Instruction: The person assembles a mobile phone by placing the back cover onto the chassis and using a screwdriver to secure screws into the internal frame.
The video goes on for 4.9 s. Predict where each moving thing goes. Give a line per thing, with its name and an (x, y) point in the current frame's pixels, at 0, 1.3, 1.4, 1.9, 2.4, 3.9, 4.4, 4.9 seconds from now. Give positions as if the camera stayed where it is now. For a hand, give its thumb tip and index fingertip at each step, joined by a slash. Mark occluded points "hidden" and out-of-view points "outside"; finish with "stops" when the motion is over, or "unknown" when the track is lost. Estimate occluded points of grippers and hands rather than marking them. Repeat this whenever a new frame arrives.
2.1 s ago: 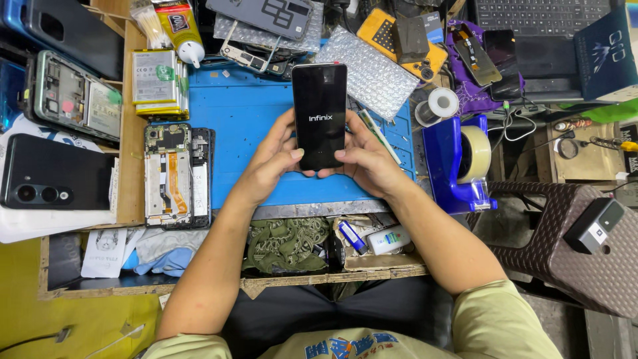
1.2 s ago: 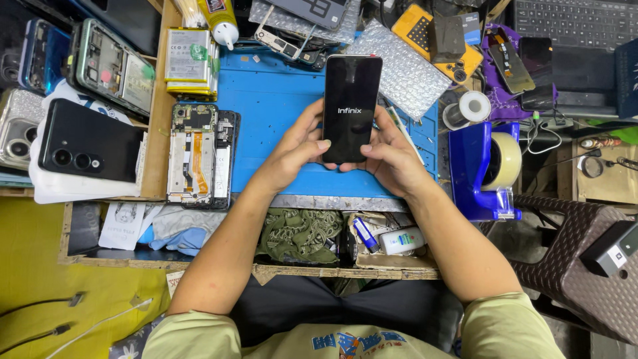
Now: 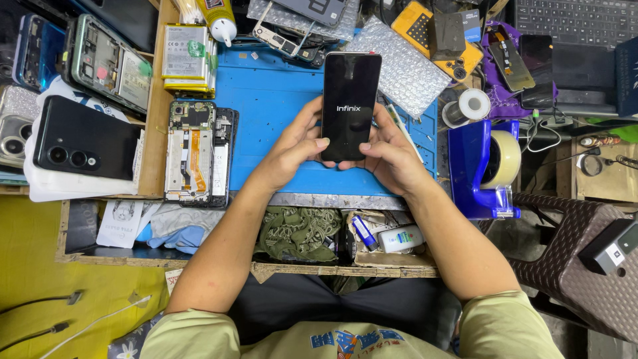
left hand: (322, 141)/(331, 95) (322, 141)/(331, 95) (322, 140)/(331, 94) (322, 140)/(333, 95) (321, 141)/(331, 95) (321, 142)/(332, 96) (313, 128)/(333, 95) (315, 130)/(330, 97)

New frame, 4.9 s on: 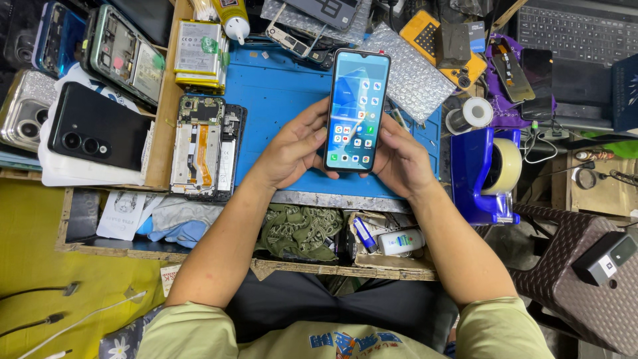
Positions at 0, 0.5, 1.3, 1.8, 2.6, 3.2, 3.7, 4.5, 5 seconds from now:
Infinix smartphone with open back: (357, 111) (357, 111) (357, 109) (356, 109) (352, 117) (354, 116) (352, 112) (345, 117) (349, 116)
left hand: (326, 130)/(341, 97) (326, 130)/(341, 97) (328, 130)/(340, 96) (327, 129)/(339, 95) (325, 128)/(339, 102) (333, 142)/(338, 98) (324, 132)/(336, 101) (319, 114)/(317, 115) (289, 104)/(292, 110)
right hand: (385, 129)/(357, 107) (384, 129)/(358, 106) (385, 128)/(359, 107) (385, 129)/(359, 106) (383, 128)/(357, 112) (377, 133)/(349, 118) (380, 131)/(354, 110) (371, 138)/(359, 109) (376, 136)/(357, 108)

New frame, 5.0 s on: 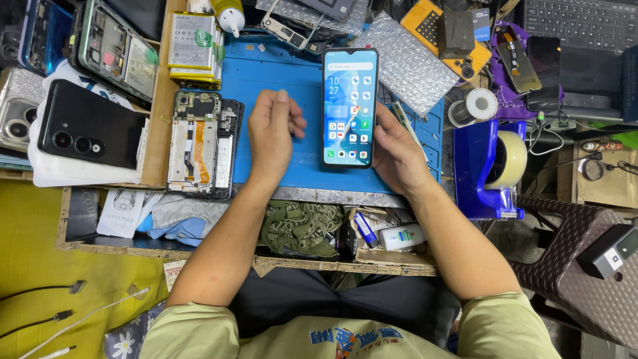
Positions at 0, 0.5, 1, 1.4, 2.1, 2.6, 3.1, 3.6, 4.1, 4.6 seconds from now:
Infinix smartphone with open back: (349, 109) (345, 107) (337, 113) (337, 112) (360, 126) (359, 123) (352, 136) (327, 146) (333, 145) (339, 149)
left hand: (288, 96)/(291, 103) (342, 137)/(328, 97) (344, 147)/(333, 102) (351, 148)/(330, 96) (373, 169)/(350, 111) (371, 167)/(346, 110) (268, 120)/(261, 56) (308, 172)/(315, 109) (308, 171)/(319, 128) (311, 177)/(324, 140)
right hand: (377, 130)/(358, 100) (372, 131)/(352, 100) (351, 156)/(345, 114) (365, 140)/(351, 118) (375, 143)/(356, 110) (368, 154)/(353, 104) (354, 167)/(363, 123) (339, 172)/(339, 125) (343, 179)/(352, 133) (386, 172)/(385, 148)

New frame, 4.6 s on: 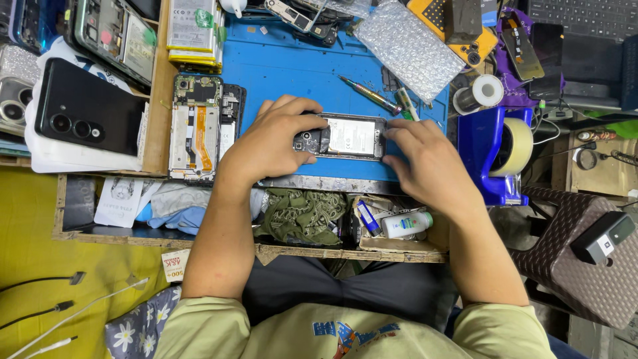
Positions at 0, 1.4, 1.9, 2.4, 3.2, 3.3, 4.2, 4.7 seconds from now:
purple and gold precision screwdriver: (371, 96) (366, 85) (343, 92) (308, 81) (301, 93) (294, 98) (362, 92) (365, 89)
left hand: (312, 165)/(325, 127) (225, 66)/(232, 54) (301, 93)/(300, 79) (233, 66)/(234, 56) (230, 67)/(235, 58) (231, 67)/(236, 58) (316, 102)/(324, 120) (307, 99)/(315, 115)
right hand: (389, 159)/(389, 135) (378, 98)/(373, 84) (347, 96)/(342, 78) (307, 80)/(317, 50) (299, 94)/(306, 67) (293, 99)/(299, 72) (362, 90)/(380, 57) (363, 89)/(384, 57)

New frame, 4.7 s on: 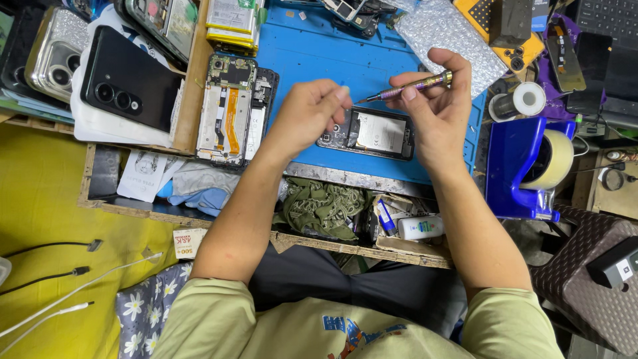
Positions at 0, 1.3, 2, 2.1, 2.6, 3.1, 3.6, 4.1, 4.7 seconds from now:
purple and gold precision screwdriver: (409, 88) (368, 101) (330, 107) (327, 107) (333, 99) (333, 97) (335, 99) (391, 94) (386, 97)
left hand: (346, 91)/(350, 108) (321, 108)/(310, 121) (291, 59)/(298, 76) (282, 51)/(292, 68) (265, 43)/(281, 61) (266, 42)/(283, 65) (288, 54)/(300, 81) (328, 81)/(336, 108) (329, 83)/(335, 108)
right hand: (407, 88)/(432, 57) (362, 106)/(382, 78) (338, 115)/(325, 79) (337, 115)/(314, 77) (326, 114)/(322, 73) (324, 110)/(322, 67) (334, 112)/(328, 68) (380, 100)/(418, 81) (375, 102)/(412, 83)

